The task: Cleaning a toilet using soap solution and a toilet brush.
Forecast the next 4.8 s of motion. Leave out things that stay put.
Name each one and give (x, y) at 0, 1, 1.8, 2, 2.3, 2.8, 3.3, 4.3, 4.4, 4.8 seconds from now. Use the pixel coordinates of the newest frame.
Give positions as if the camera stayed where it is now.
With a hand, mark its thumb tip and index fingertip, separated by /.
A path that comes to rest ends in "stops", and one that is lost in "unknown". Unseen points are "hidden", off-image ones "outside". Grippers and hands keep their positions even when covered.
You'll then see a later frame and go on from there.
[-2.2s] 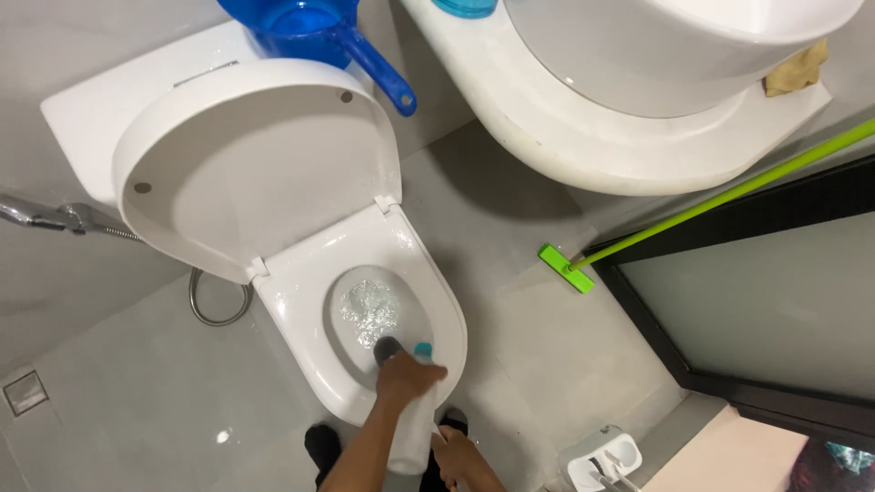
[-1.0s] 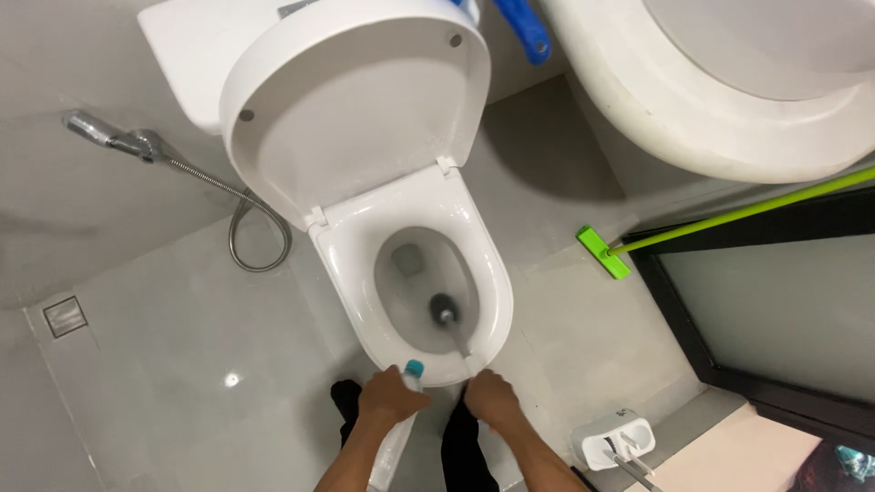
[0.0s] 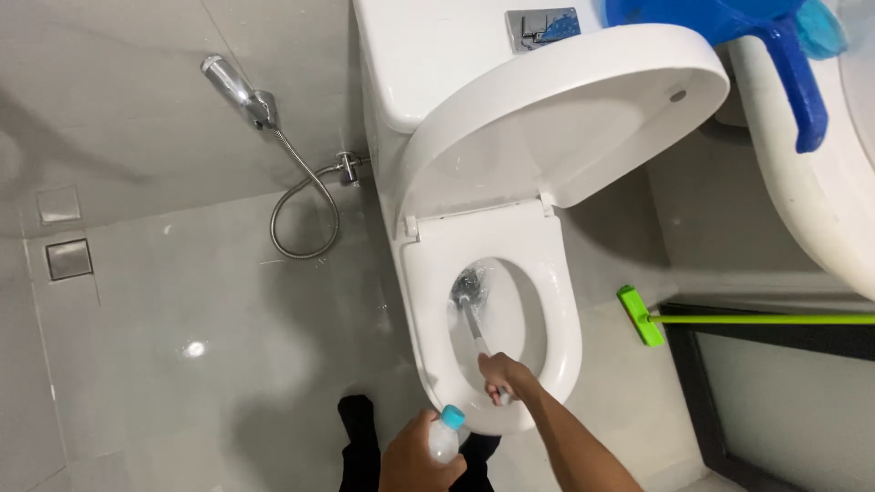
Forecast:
clear plastic bottle with teal cap: (442, 441) (442, 443) (438, 437) (428, 432) (456, 432) (457, 435) (441, 455) (448, 438) (444, 432) (419, 417)
toilet brush with dark head: (480, 338) (477, 331) (499, 343) (502, 332) (515, 345) (517, 344) (500, 348) (517, 366) (512, 345) (524, 424)
left hand: (454, 473)/(438, 438) (465, 457)/(446, 426) (458, 447)/(436, 415) (453, 444)/(429, 412) (480, 449)/(455, 407) (492, 445)/(468, 407) (467, 468)/(444, 424) (476, 441)/(455, 401) (475, 433)/(453, 395) (457, 417)/(428, 380)
right hand: (485, 359)/(489, 384) (480, 340)/(480, 364) (511, 364)/(506, 376) (511, 356)/(503, 371) (529, 373)/(525, 399) (524, 381)/(530, 396) (496, 379)/(490, 403) (521, 392)/(506, 412) (514, 368)/(504, 389) (525, 440)/(505, 457)

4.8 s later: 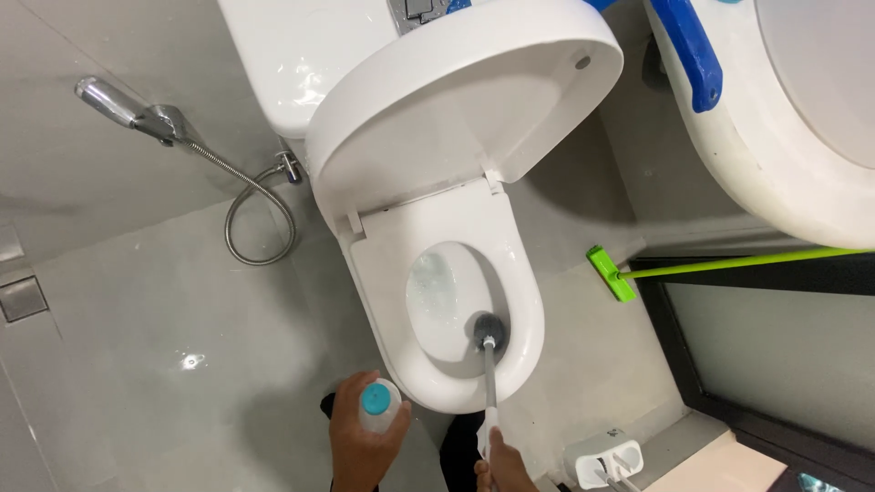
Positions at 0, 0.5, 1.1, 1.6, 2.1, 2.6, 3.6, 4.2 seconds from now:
clear plastic bottle with teal cap: (379, 407) (349, 396) outside outside outside outside outside (217, 393)
toilet brush with dark head: (491, 396) (481, 365) (471, 349) (466, 334) (452, 404) (456, 328) (439, 385) (439, 342)
left hand: (407, 405)/(374, 373) (378, 395)/(337, 365) outside (239, 168)/(193, 161) (439, 431)/(443, 450) (452, 324)/(456, 337) outside (277, 397)/(281, 372)
right hand: (493, 411)/(475, 430) (481, 384)/(464, 408) (461, 344)/(452, 370) (466, 355)/(462, 367) (450, 431)/(435, 445) (451, 340)/(445, 356) (450, 416)/(453, 417) (443, 366)/(446, 368)

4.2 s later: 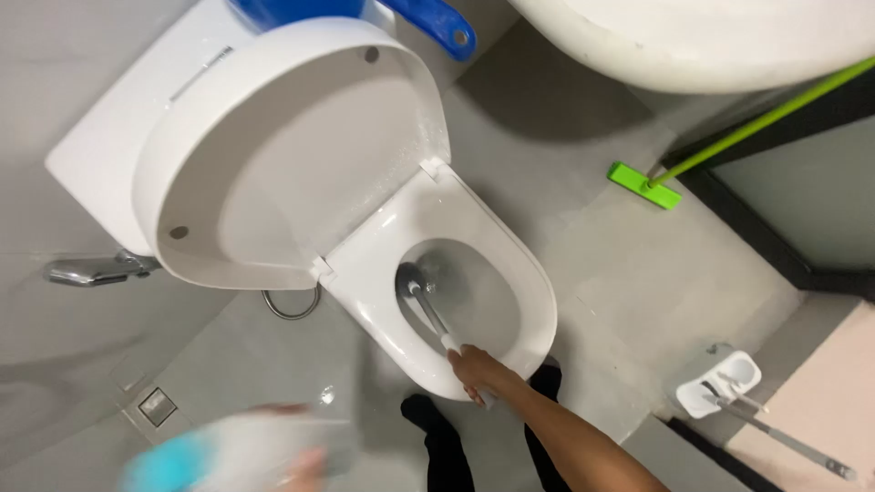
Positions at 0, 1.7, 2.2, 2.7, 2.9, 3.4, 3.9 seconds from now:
clear plastic bottle with teal cap: (243, 454) hidden (432, 468) outside (470, 420) (564, 434) (588, 456)
toilet brush with dark head: (444, 335) hidden (446, 329) (499, 349) (460, 306) (485, 330) (524, 342)

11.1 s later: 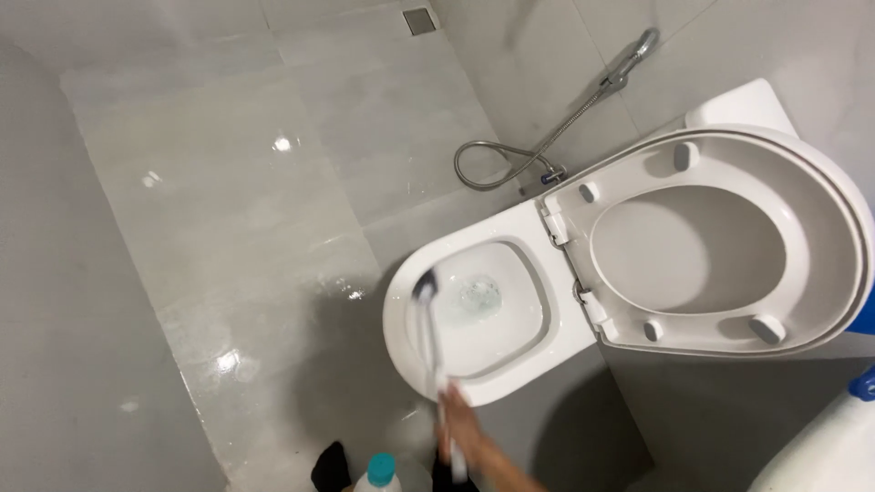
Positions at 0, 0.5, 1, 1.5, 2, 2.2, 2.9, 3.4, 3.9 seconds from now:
clear plastic bottle with teal cap: hidden hidden (411, 443) (481, 380) (534, 365) (495, 369) (434, 421) (407, 443) (380, 454)
toilet brush with dark head: (437, 366) (419, 386) (452, 401) (473, 429) (463, 427) (503, 415) (542, 387) (580, 358) (497, 356)
right hand: (453, 389)/(440, 392) (415, 416)/(410, 408) (460, 420)/(452, 425) (483, 457)/(474, 459) (478, 460)/(482, 466) (507, 438)/(497, 446) (555, 400)/(555, 396) (588, 372)/(596, 375) (515, 365)/(510, 350)

